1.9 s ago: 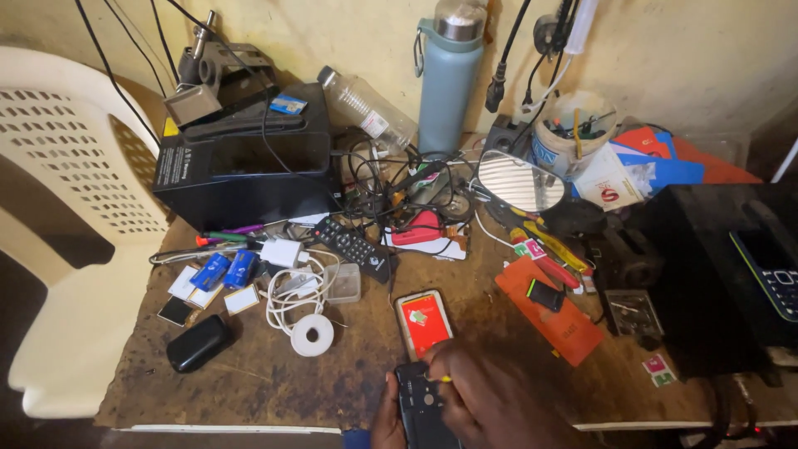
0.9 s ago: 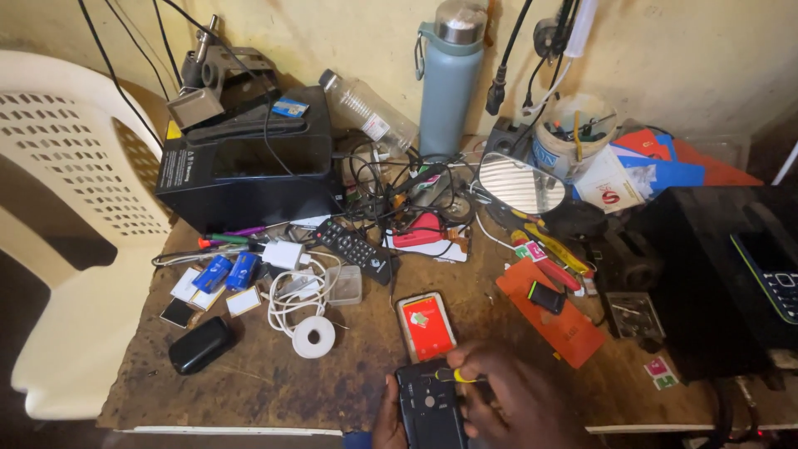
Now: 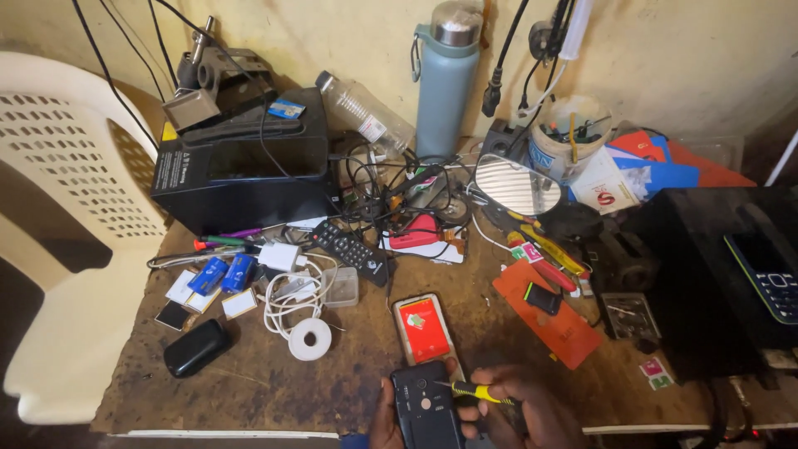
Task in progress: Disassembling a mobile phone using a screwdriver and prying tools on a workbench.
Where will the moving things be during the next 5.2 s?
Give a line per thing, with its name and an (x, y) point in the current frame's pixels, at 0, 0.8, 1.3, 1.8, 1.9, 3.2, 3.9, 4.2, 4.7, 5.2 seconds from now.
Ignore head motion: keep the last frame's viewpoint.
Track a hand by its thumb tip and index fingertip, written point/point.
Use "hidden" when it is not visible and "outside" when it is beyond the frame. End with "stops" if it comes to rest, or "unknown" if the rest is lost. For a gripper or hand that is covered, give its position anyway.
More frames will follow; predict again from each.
yellow and black screwdriver: (485, 393) (458, 390) (462, 383) (466, 375) (468, 376) (487, 385) (490, 378) (491, 380) (489, 370) (489, 359)
left hand: (381, 379)/(455, 365) (397, 380)/(425, 380) (398, 386)/(430, 381) (392, 391)/(455, 389) (392, 389)/(450, 373) (382, 382)/(454, 368) (386, 382)/(457, 372) (388, 383)/(461, 375) (392, 388)/(462, 384) (393, 388)/(461, 379)
right hand: (492, 402)/(494, 395) (475, 406)/(466, 399) (473, 401)/(472, 390) (449, 394)/(467, 373) (459, 400)/(463, 383) (492, 398)/(489, 376) (492, 388)/(495, 377) (487, 390)/(490, 373) (476, 379)/(487, 367) (482, 371)/(487, 349)

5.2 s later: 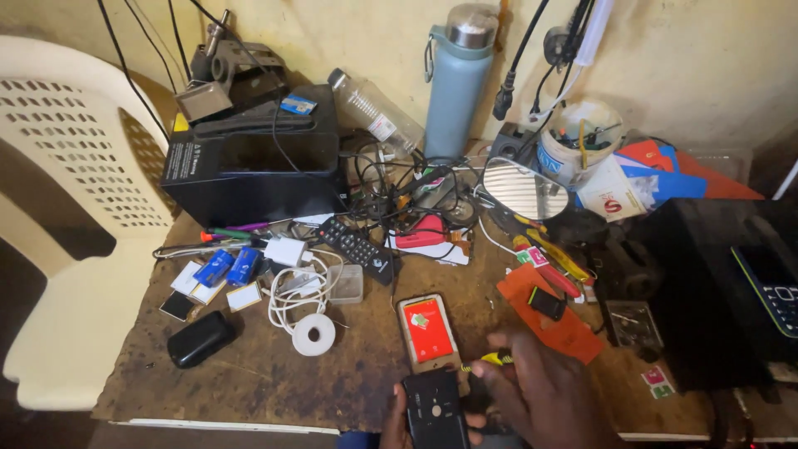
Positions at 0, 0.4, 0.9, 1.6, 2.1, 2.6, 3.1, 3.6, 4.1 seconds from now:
yellow and black screwdriver: (493, 360) (483, 374) (485, 368) (506, 364) (498, 379) (513, 408) (515, 414) (507, 411) hidden
left hand: (394, 387)/(462, 381) (393, 386)/(464, 382) (391, 384)/(453, 369) (388, 381)/(463, 374) (388, 384)/(456, 372) (390, 386)/(457, 370) (390, 386)/(456, 370) (397, 384)/(468, 386) (397, 384)/(434, 378)
right hand: (486, 373)/(491, 351) (492, 387)/(482, 367) (481, 380)/(478, 359) (506, 373)/(505, 351) (502, 386)/(503, 371) (514, 412)/(508, 389) (509, 420)/(499, 396) (491, 400)/(499, 399) (470, 391)/(465, 397)

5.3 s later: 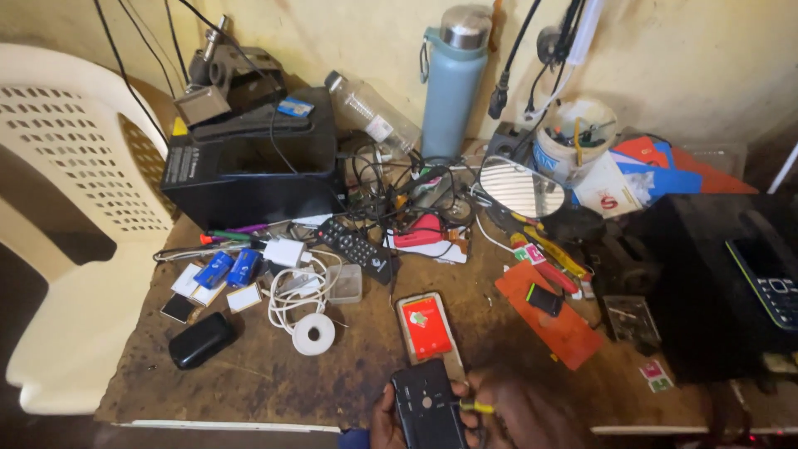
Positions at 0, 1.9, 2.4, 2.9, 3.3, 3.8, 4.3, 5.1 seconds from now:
yellow and black screwdriver: (484, 408) hidden (446, 430) (438, 422) (442, 418) (448, 419) (490, 373) (527, 407)
left hand: (398, 365)/(446, 362) (392, 385)/(471, 383) (392, 387)/(422, 384) (394, 390)/(444, 366) (397, 385)/(425, 382) (399, 385)/(433, 385) (388, 386)/(460, 376) (386, 391)/(467, 391)

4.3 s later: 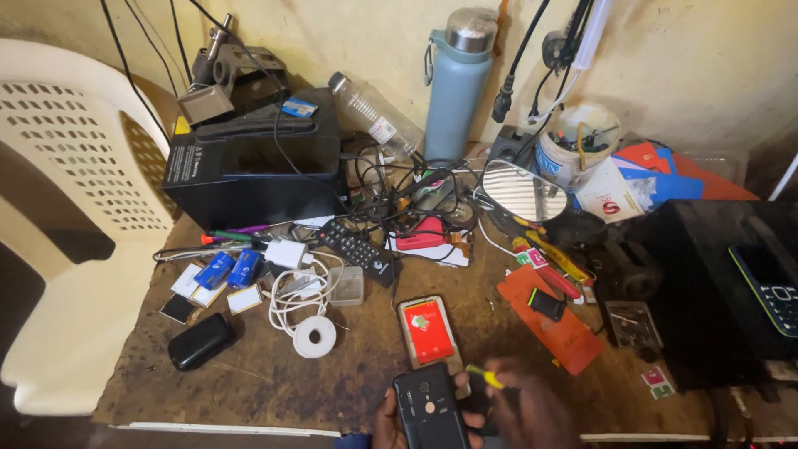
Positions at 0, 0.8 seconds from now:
yellow and black screwdriver: (493, 379) (530, 415)
left hand: (390, 390)/(463, 382) (389, 395)/(470, 397)
right hand: (496, 392)/(501, 379) (528, 433)/(530, 406)

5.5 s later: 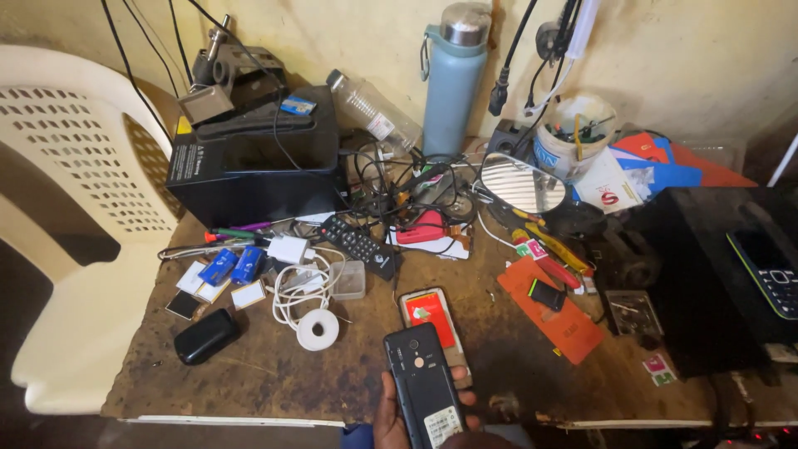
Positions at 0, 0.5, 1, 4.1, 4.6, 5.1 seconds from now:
yellow and black screwdriver: hidden hidden (517, 435) hidden hidden (531, 398)
left hand: (387, 374)/(436, 366) (380, 377)/(440, 354) (378, 379)/(452, 368) (377, 374)/(442, 364) (374, 375)/(452, 374) (377, 378)/(445, 362)

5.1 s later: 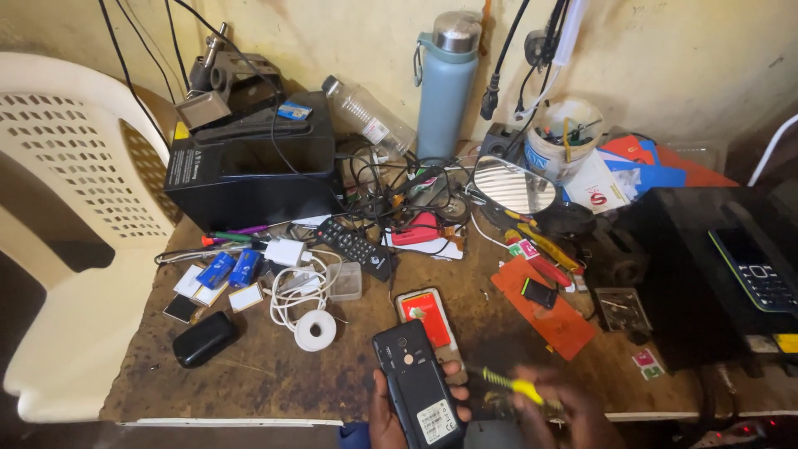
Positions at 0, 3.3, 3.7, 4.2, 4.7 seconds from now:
yellow and black screwdriver: (526, 390) hidden hidden hidden (541, 425)
left hand: (377, 375)/(443, 358) (379, 377)/(456, 382) (376, 379)/(461, 393) (373, 379)/(460, 391) (371, 378)/(456, 374)

